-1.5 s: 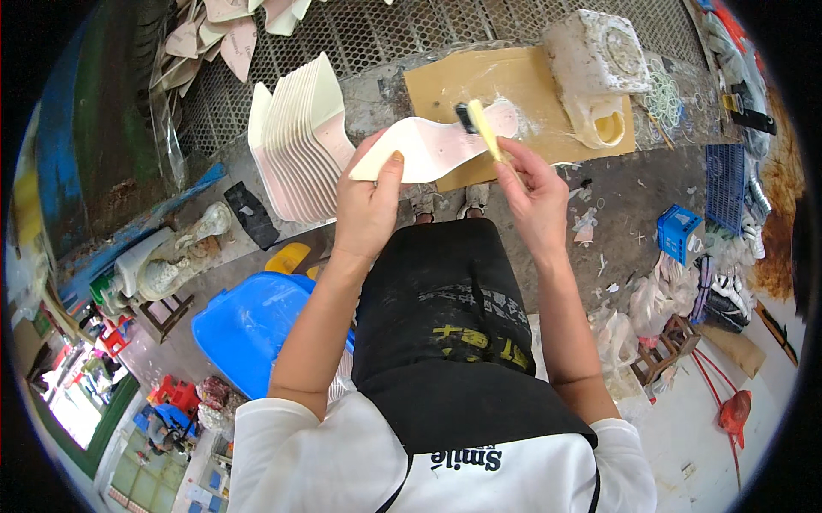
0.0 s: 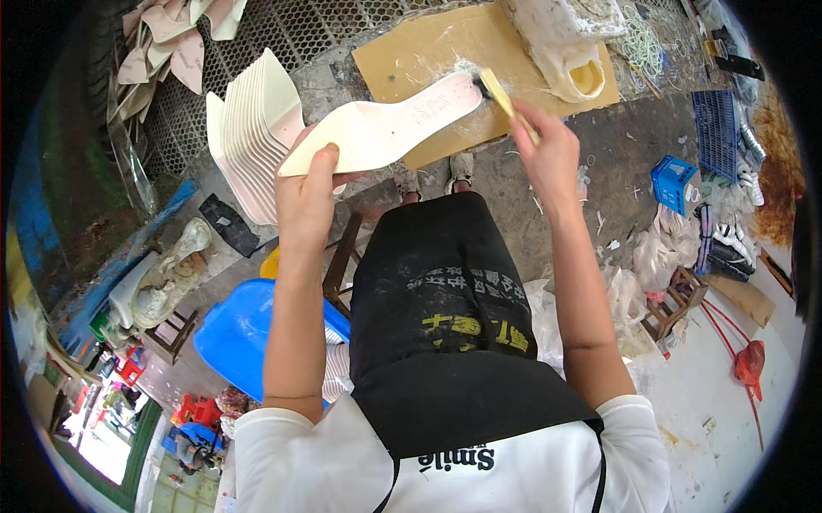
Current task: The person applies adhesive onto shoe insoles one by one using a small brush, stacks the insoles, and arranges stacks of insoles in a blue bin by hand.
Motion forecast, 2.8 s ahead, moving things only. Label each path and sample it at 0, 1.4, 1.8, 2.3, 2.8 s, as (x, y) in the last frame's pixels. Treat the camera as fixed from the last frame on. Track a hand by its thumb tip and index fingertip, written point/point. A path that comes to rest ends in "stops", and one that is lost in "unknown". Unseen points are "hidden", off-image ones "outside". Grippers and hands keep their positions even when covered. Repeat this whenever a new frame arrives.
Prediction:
cream and pink shoe insole: (383, 128) (407, 135) (361, 94) (371, 110) (359, 126)
small yellow brush with black bristles: (505, 103) (600, 112) (585, 113) (492, 73) (439, 89)
left hand: (327, 144)/(335, 123) (342, 158)/(341, 126) (288, 116)/(295, 105) (336, 117)/(338, 98) (328, 131)/(326, 107)
right hand: (510, 126)/(514, 109) (602, 134)/(609, 119) (593, 148)/(597, 130) (514, 113)/(515, 89) (467, 114)/(464, 88)

